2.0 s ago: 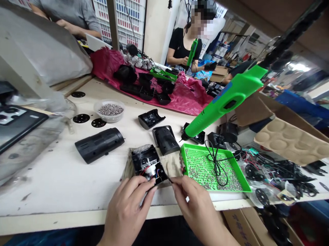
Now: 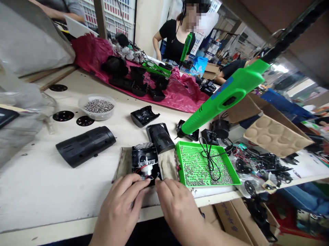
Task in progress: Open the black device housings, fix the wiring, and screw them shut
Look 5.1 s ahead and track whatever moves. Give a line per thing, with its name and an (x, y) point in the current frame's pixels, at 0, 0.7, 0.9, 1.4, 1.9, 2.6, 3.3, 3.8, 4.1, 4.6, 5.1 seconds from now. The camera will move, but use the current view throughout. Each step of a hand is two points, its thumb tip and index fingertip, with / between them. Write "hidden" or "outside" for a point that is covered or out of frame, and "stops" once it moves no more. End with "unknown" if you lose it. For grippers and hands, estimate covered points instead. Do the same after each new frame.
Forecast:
left hand: (144, 186)/(150, 182) (141, 187)/(150, 178) (141, 187)/(150, 178) (142, 187)/(146, 175) (147, 183)/(136, 162) (148, 177)/(133, 153) (149, 177)/(134, 153) (148, 177)/(134, 153) (147, 178)/(132, 153) (148, 176)/(133, 152) (145, 175)/(131, 151)
right hand: (164, 190)/(155, 187) (156, 162)/(159, 166) (157, 163)/(158, 166) (156, 163)/(159, 168) (155, 164)/(159, 165) (156, 162)/(157, 164) (157, 161)/(159, 164) (157, 162)/(159, 165) (156, 162)/(160, 166) (155, 162)/(159, 166) (166, 158)/(163, 158)

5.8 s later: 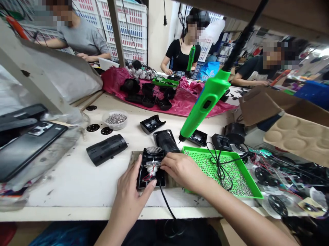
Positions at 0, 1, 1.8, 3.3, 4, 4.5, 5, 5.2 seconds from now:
left hand: (151, 179)/(141, 156) (143, 178)/(142, 158) (143, 178)/(141, 157) (144, 177)/(139, 157) (145, 179)/(139, 158) (146, 184)/(135, 161) (156, 189)/(146, 161) (158, 185)/(148, 163)
right hand: (162, 166)/(164, 167) (155, 178)/(157, 178) (155, 179)/(156, 181) (151, 187)/(156, 185) (163, 176)/(164, 170) (165, 178)/(160, 171) (166, 170)/(158, 163) (164, 170)/(156, 163)

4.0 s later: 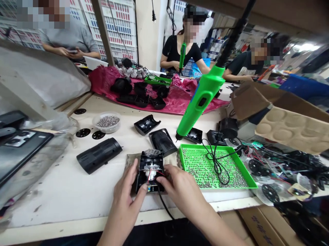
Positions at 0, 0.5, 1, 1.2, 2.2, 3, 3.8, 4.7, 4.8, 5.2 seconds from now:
black device housing with wiring and cable: (151, 172) (149, 175) (148, 174) (145, 174) (137, 171) (130, 172) (129, 172) (124, 177) (124, 176) (130, 177)
black curved housing cover: (162, 141) (162, 141) (162, 141) (162, 141) (162, 141) (161, 143) (161, 141) (139, 167) (140, 166) (148, 164)
left hand: (142, 182)/(135, 161) (143, 188)/(131, 165) (153, 193)/(142, 164) (156, 188)/(144, 166) (148, 176)/(138, 167) (118, 180)/(126, 161) (97, 180)/(123, 159) (92, 186)/(129, 160) (90, 186)/(128, 160) (99, 186)/(126, 157)
right hand: (160, 177)/(162, 170) (163, 179)/(158, 173) (164, 171)/(154, 165) (162, 171)/(152, 165) (162, 186)/(155, 186) (163, 158)/(164, 145) (160, 156)/(167, 137) (138, 191)/(139, 160) (139, 190)/(140, 160) (150, 185)/(149, 159)

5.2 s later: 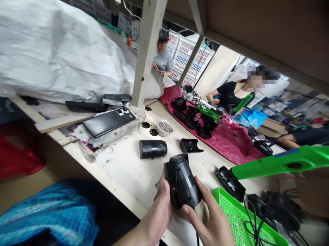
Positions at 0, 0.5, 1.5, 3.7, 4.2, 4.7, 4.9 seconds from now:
black device housing with wiring and cable: (176, 184) (178, 185) (181, 188) (213, 216) (186, 201) (170, 193) (169, 195)
black curved housing cover: (185, 182) (186, 182) (187, 184) (213, 210) (187, 198) (172, 192) (171, 194)
green electric screwdriver: (285, 164) (285, 164) (285, 164) (285, 164) (285, 164) (278, 169) (299, 189)
left hand: (165, 176)/(176, 164) (167, 176)/(173, 164) (195, 191)/(176, 170) unknown
right hand: (186, 205)/(194, 179) (190, 204)/(199, 182) (188, 212)/(200, 185) (233, 212)/(210, 183) (242, 191)/(225, 179) (319, 177)/(261, 162) (314, 203)/(269, 177)

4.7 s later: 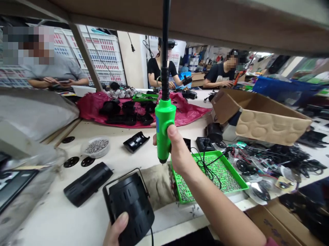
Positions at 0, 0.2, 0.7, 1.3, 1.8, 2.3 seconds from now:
black device housing with wiring and cable: (129, 208) (129, 211) (138, 205) stops
black curved housing cover: (131, 205) (131, 207) (140, 201) stops
green electric screwdriver: (164, 130) (176, 136) (224, 152) (211, 160) hidden (186, 173)
left hand: (125, 207)/(132, 195) (123, 210)/(130, 196) (143, 199)/(132, 185) (140, 196)/(134, 185) (145, 198)/(136, 185) (142, 197)/(134, 182)
right hand: (172, 123)/(154, 132) (173, 147)/(161, 141) (210, 178)/(171, 147) (209, 180)/(170, 148) unknown

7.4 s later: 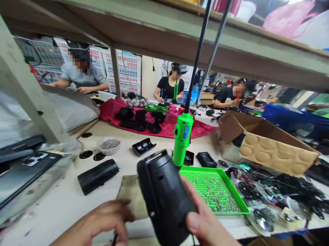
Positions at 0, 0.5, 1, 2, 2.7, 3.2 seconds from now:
green electric screwdriver: (182, 138) (182, 138) (173, 132) (211, 155) (209, 159) (175, 146)
closed black device housing with bracket and cable: (166, 198) (129, 191) (132, 190) (140, 194) stops
left hand: (129, 243)/outside (125, 190)/(124, 170) (126, 187)/(129, 181) (144, 191)/(133, 180) (149, 189)/(137, 178) (148, 188)/(141, 177)
right hand: (190, 217)/(171, 175) (127, 224)/(146, 177) (175, 127)/(168, 122) (194, 160)/(185, 148) (207, 157)/(195, 147) (158, 153)/(155, 148)

